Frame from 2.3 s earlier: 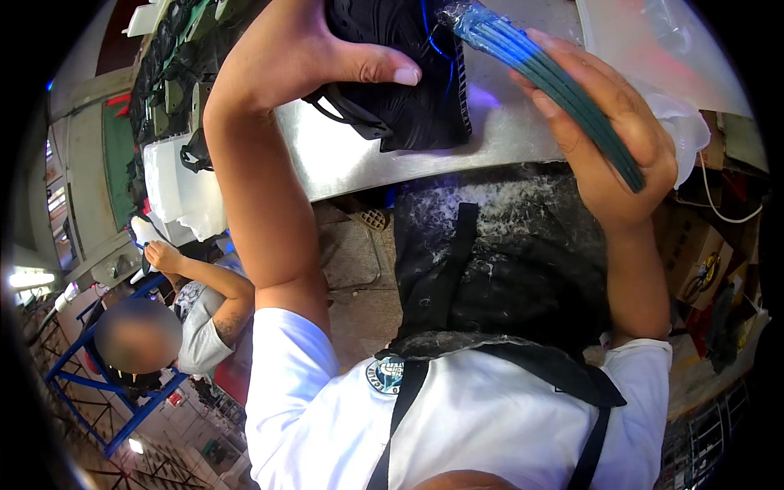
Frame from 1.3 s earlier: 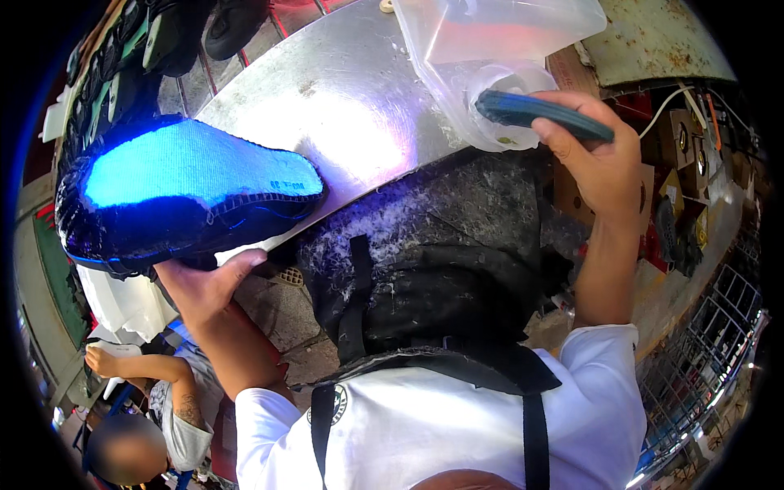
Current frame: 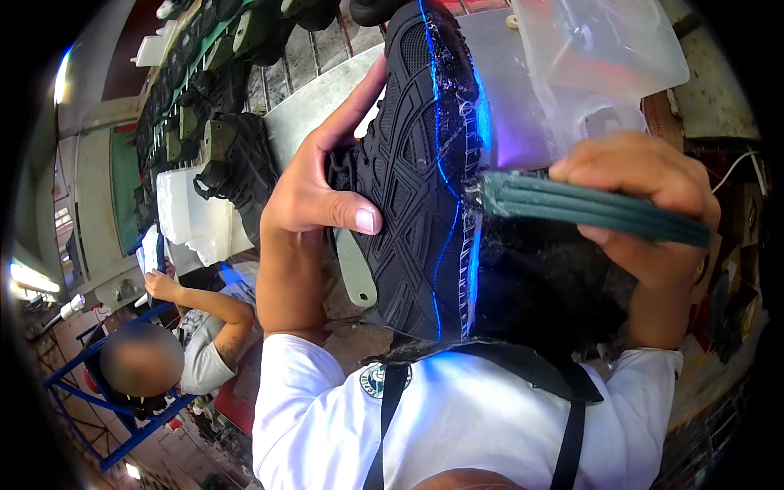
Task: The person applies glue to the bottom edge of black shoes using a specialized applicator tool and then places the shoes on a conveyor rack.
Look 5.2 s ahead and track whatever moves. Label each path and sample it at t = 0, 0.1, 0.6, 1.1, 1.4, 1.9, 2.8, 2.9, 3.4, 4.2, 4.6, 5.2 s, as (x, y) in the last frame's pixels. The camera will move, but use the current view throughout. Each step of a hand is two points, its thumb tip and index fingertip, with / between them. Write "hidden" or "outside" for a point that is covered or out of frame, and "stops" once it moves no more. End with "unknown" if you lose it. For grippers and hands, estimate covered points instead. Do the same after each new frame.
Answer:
teal glue applicator brush: (588, 207) (588, 200) (574, 203) (577, 228) (567, 249) (580, 289) (581, 221) (589, 248) (600, 276) (629, 230) (669, 199) (665, 213)
black shoe on a last: (416, 184) (421, 184) (423, 177) (421, 174) (419, 177) (419, 184) (404, 200) (408, 211) (405, 204) (390, 193) (362, 203) (376, 222)
left hand: (381, 224)/(389, 72) (393, 227)/(389, 72) (393, 203)/(386, 65) (385, 194)/(377, 59) (386, 187)/(376, 56) (378, 176)/(384, 65) (354, 188)/(366, 74) (359, 195)/(372, 78) (350, 162)/(367, 89) (321, 160)/(354, 147) (321, 205)/(388, 216) (370, 238)/(437, 251)
right hand: (575, 236)/(576, 186) (577, 217)/(580, 170) (574, 227)/(578, 186) (580, 251)/(581, 205) (562, 270)/(569, 223) (591, 301)/(578, 257) (584, 248)/(567, 185) (590, 285)/(567, 222) (596, 312)/(583, 253) (603, 289)/(581, 230) (595, 229)/(553, 168) (606, 244)/(569, 200)

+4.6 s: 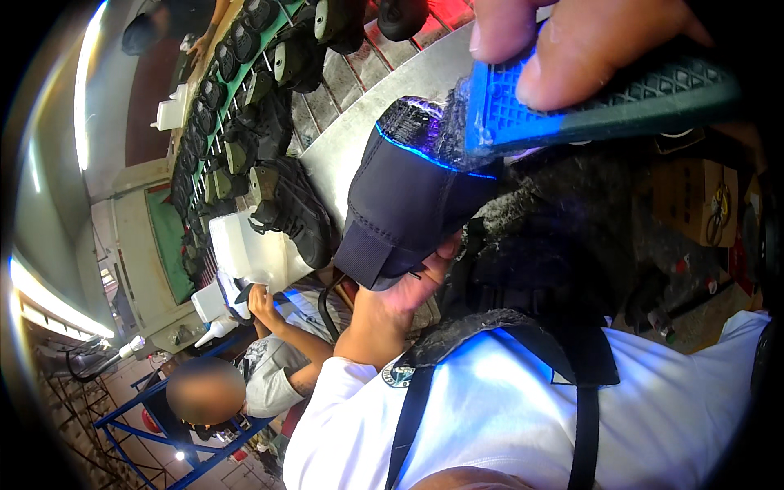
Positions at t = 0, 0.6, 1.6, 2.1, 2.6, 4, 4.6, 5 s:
teal glue applicator brush: (594, 104) (596, 113) (492, 108) (572, 19) (667, 75) (631, 113) (618, 123) (570, 93)
black shoe on a last: (414, 190) (428, 201) (412, 227) (340, 113) outside outside outside hidden
black shoe on a last: (299, 59) (299, 59) (299, 59) (299, 59) (299, 59) (299, 59) (289, 56) (323, 103)
left hand: (381, 199)/(436, 196) (426, 214)/(478, 212) (370, 195)/(411, 170) (293, 118)/(300, 79) outside (286, 9)/(273, 2) (283, 9)/(256, 25) (292, 107)/(242, 68)
right hand: (558, 137)/(522, 114) (570, 146)/(538, 128) (501, 131)/(499, 107) (615, 43)/(564, 23) (701, 99)/(665, 93) (665, 125)/(634, 127) (646, 130)/(622, 120) (567, 100)/(567, 81)

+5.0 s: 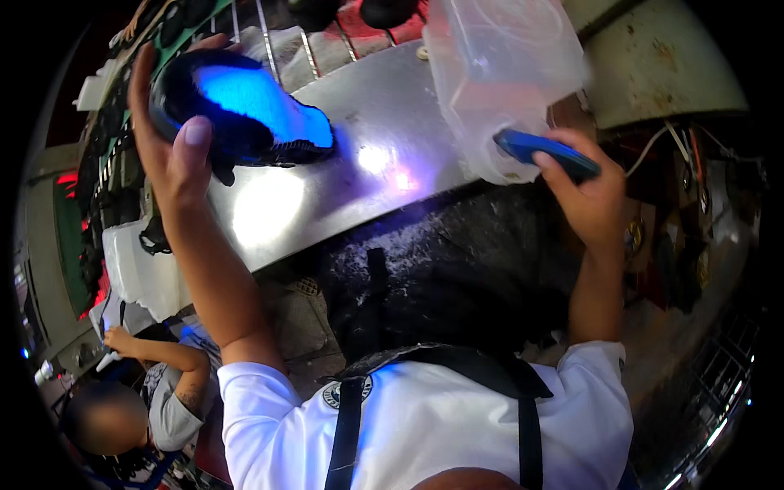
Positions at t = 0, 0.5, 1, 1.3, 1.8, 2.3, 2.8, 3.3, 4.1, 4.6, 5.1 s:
teal glue applicator brush: (548, 152) (547, 159) (382, 190) (388, 303) (390, 271) (387, 179) (386, 165) (399, 236) (409, 269) (414, 326) (429, 280)
black shoe on a last: (239, 113) (251, 183) (318, 253) (321, 257) (317, 255) (318, 258) (319, 257) (319, 252) (325, 246) (326, 247) (329, 235)
left hand: (196, 110)/(159, 40) (313, 216)/(199, 137) (343, 269)/(277, 271) (351, 277)/(282, 295) (333, 271)/(280, 286) (335, 273)/(297, 291) (338, 272)/(297, 292) (341, 266)/(301, 290) (331, 273)/(310, 282) (327, 256)/(307, 259) (327, 231)/(293, 211)
right hand: (543, 159)/(548, 138) (550, 158)/(545, 152) (414, 191)/(390, 188) (396, 305)/(378, 282) (390, 273)/(380, 247) (383, 194)/(373, 172) (377, 178)/(373, 155) (389, 251)/(386, 228) (405, 280)/(392, 252) (404, 327)/(411, 301) (426, 292)/(418, 257)

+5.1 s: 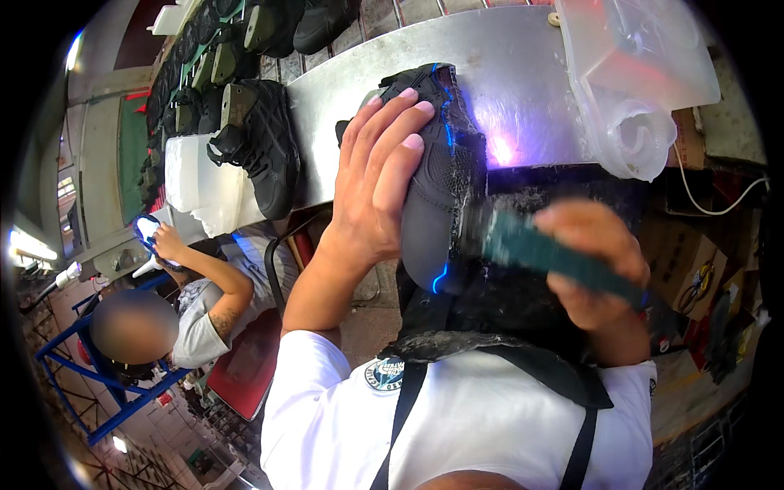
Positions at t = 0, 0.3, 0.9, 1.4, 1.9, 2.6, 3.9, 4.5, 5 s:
teal glue applicator brush: (557, 257) (594, 151) (595, 306) (667, 260) (686, 110) outside (534, 131) (535, 112) (571, 43)
black shoe on a last: (435, 178) (440, 172) (452, 169) (494, 129) (468, 72) (447, 45) (426, 65) (420, 65) (424, 45)
left hand: (442, 171)/(418, 133) (444, 168)/(426, 122) (446, 161)/(445, 107) (464, 174)/(480, 38) (469, 158)/(477, 2) (428, 166)/(452, 32) (445, 100)/outside (435, 97)/outside (444, 111)/outside
right hand: (549, 270)/(554, 228) (602, 186)/(589, 154) (584, 328)/(599, 267) (662, 261)/(676, 228) (702, 166)/(681, 79) (661, 20)/outside (545, 136)/(523, 101) (533, 116)/(527, 80) (563, 58)/(540, 32)

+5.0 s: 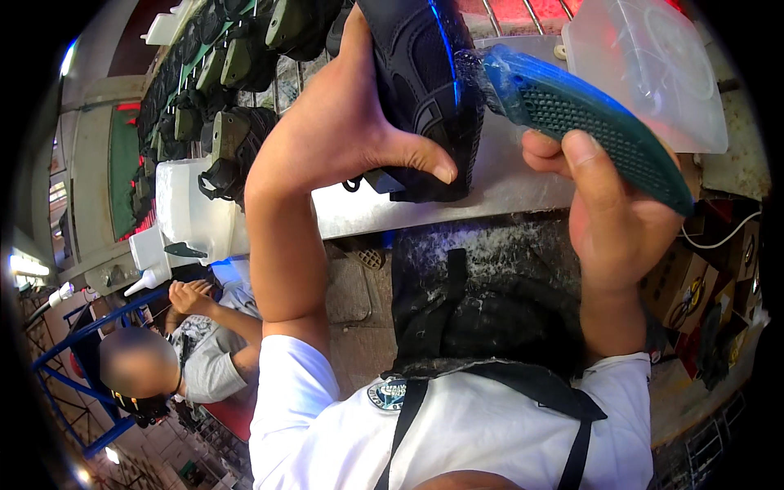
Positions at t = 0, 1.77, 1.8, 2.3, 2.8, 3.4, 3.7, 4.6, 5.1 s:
teal glue applicator brush: (588, 120) (600, 156) (602, 171) (628, 311) (645, 281) (605, 334) (606, 310) (605, 331) (626, 341)
black shoe on a last: (426, 96) (464, 217) (464, 217) (466, 230) (463, 224) (460, 210) (466, 207) (455, 226) (450, 220)
left hand: (445, 170)/(412, 20) (419, 225)/(434, 107) (419, 227)/(435, 108) (409, 261)/(439, 120) (412, 256)/(441, 116) (414, 231)/(419, 96) (424, 223)/(423, 86) (410, 191)/(430, 103) (389, 171)/(414, 114)
right hand: (578, 138)/(556, 102) (624, 216)/(600, 171) (614, 228)/(599, 178) (614, 314)/(633, 263) (634, 283)/(651, 237) (588, 336)/(604, 304) (591, 315)/(614, 276) (598, 353)/(602, 303) (648, 306)/(642, 268)

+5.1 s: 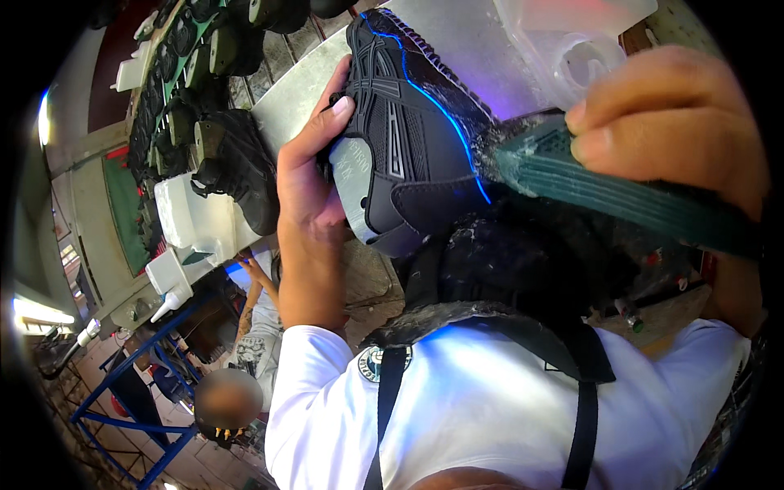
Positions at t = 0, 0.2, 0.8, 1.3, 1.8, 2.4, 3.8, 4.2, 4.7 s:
teal glue applicator brush: (619, 194) (633, 173) (649, 97) (660, 110) (641, 99) (631, 133) (656, 42) (710, 105) (708, 140)
black shoe on a last: (414, 141) (416, 138) (384, 154) (394, 171) (411, 180) (414, 183) (275, 117) outside outside
left hand: (339, 105)/(358, 60) (322, 118)/(362, 66) (332, 165)/(402, 150) (364, 185)/(430, 180) (411, 195)/(472, 199) (427, 190)/(481, 195) (223, 125)/(245, 45) unknown
right hand: (624, 143)/(602, 109) (650, 86)/(615, 65) (616, 6)/outside (598, 110)/(537, 79) (646, 162)/(608, 115) (638, 149)/(621, 146) (681, 80)/(635, 20) (727, 141)/(694, 90) (721, 157)/(686, 139)

